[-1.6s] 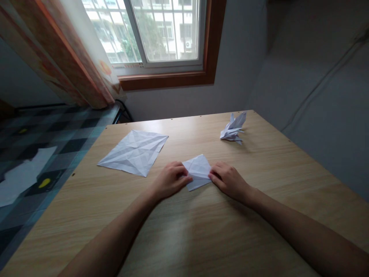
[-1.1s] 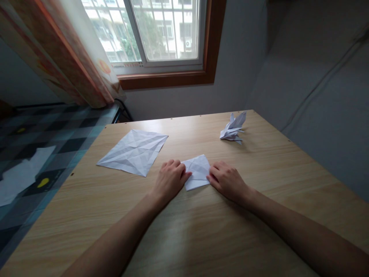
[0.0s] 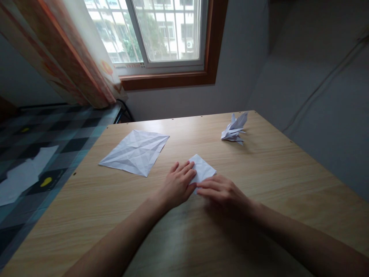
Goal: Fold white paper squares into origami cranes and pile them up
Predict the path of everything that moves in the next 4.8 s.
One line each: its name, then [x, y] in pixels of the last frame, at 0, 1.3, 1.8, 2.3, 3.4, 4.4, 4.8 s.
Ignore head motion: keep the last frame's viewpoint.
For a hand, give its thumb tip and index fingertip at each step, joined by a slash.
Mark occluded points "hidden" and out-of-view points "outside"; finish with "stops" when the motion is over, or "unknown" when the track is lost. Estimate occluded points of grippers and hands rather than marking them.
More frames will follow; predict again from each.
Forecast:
small folded white paper square: [201, 171] [202, 176] [202, 175] [203, 175] [203, 183] [201, 175] [200, 172]
left hand: [195, 183]/[196, 177] [194, 193]/[201, 178] [197, 192]/[204, 176] [198, 194]/[202, 176] [201, 209]/[190, 185] [199, 188]/[191, 193] [198, 188]/[206, 187]
right hand: [205, 197]/[198, 199] [213, 177]/[209, 178] [208, 175]/[206, 176] [217, 178]/[209, 173] [219, 183]/[215, 183] [198, 197]/[191, 185] unknown

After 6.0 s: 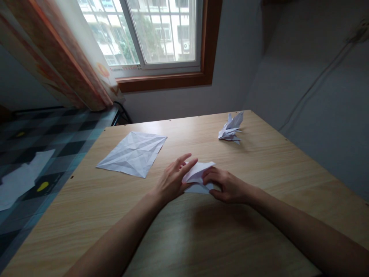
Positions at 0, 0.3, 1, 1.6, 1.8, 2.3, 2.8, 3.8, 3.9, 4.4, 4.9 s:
small folded white paper square: [197, 176] [196, 172] [197, 171] [196, 169] [196, 169] [195, 169] [193, 170] [202, 166] [203, 166] [207, 174] [207, 174]
left hand: [194, 179]/[196, 160] [197, 183]/[189, 150] [192, 189]/[194, 179] [192, 176]/[194, 164] [192, 176]/[184, 147] [192, 170]/[185, 156] [185, 162]/[180, 173] [196, 184]/[205, 182] [196, 186]/[205, 185] [193, 192]/[201, 194] [200, 191]/[199, 195]
right hand: [213, 192]/[204, 187] [215, 192]/[203, 186] [217, 186]/[205, 190] [215, 188]/[202, 186] [212, 190]/[202, 190] [213, 195]/[201, 192] [206, 204]/[196, 193] [214, 174]/[209, 175] [215, 174]/[209, 175] [219, 176]/[217, 178] [221, 170]/[218, 172]

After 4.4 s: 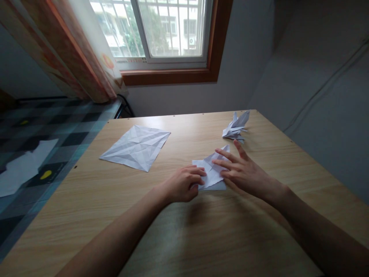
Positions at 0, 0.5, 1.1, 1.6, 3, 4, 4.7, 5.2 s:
small folded white paper square: [212, 171] [212, 171] [213, 170] [213, 171] [204, 173] [201, 174] [207, 174] [202, 161]
left hand: [196, 187]/[205, 190] [204, 187]/[202, 190] [203, 187]/[210, 178] [207, 196]/[212, 185] [192, 168]/[194, 165] [199, 196]/[198, 170] [200, 198]/[202, 169] [194, 169]/[195, 173]
right hand: [224, 173]/[221, 176] [225, 168]/[222, 170] [219, 159]/[224, 137] [224, 155]/[216, 148] [213, 164]/[209, 166] [211, 181]/[204, 181] [215, 166]/[216, 154] [215, 160]/[219, 151]

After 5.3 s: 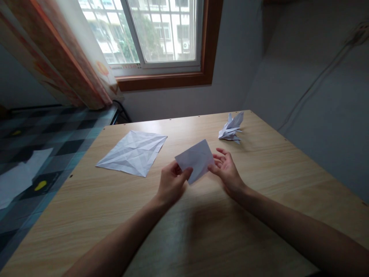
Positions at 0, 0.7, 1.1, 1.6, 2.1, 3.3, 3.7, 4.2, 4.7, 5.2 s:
small folded white paper square: [195, 160] [204, 173] [198, 166] [198, 165] [200, 165] [201, 172] stops
left hand: [193, 170]/[191, 171] [201, 200]/[205, 181] [195, 184]/[195, 181] [190, 177]/[189, 182] [194, 176]/[196, 174] [195, 183]/[195, 170] [195, 187]/[198, 170] [200, 190]/[199, 170] [200, 194]/[198, 170] [200, 196]/[198, 170]
right hand: [208, 166]/[216, 152] [213, 169]/[206, 156] [207, 183]/[205, 186] [209, 175]/[213, 179] [208, 175]/[206, 177] [208, 200]/[195, 194] [217, 180]/[208, 180] [207, 172]/[204, 169] [203, 192]/[202, 194] [216, 173]/[206, 170]

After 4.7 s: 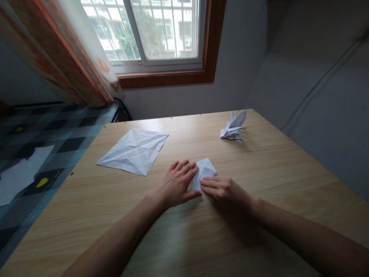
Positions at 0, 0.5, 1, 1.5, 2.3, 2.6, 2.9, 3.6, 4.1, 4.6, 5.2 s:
left hand: [202, 194]/[199, 170] [201, 197]/[199, 170] [201, 202]/[198, 159] [199, 206]/[197, 158] [198, 190]/[186, 188] [201, 198]/[191, 183] [200, 190]/[190, 184] [193, 179]/[191, 183] [197, 184]/[207, 183] [189, 181]/[194, 176] [191, 173]/[192, 167]
right hand: [205, 192]/[203, 194] [218, 173]/[208, 169] [216, 180]/[213, 188] [213, 187]/[213, 187] [211, 196]/[210, 186] [213, 184]/[211, 187] [213, 179]/[216, 184] [198, 196]/[197, 186] [200, 190]/[195, 183] [210, 179]/[208, 180] [214, 187]/[205, 183]

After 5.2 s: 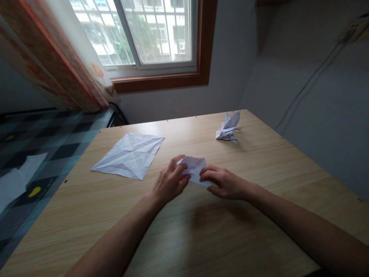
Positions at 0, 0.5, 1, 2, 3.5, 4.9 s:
small folded white paper square: [194, 169] [194, 168] [192, 170] [199, 171] [204, 168] [205, 171]
left hand: [187, 175]/[188, 169] [183, 167]/[180, 157] [181, 163]/[176, 173] [192, 190]/[195, 187] [195, 192]/[202, 189] [194, 193]/[203, 191]
right hand: [209, 188]/[201, 184] [207, 193]/[199, 192] [208, 200]/[195, 198] [210, 179]/[208, 180] [204, 169]/[212, 143] [215, 155]/[215, 154]

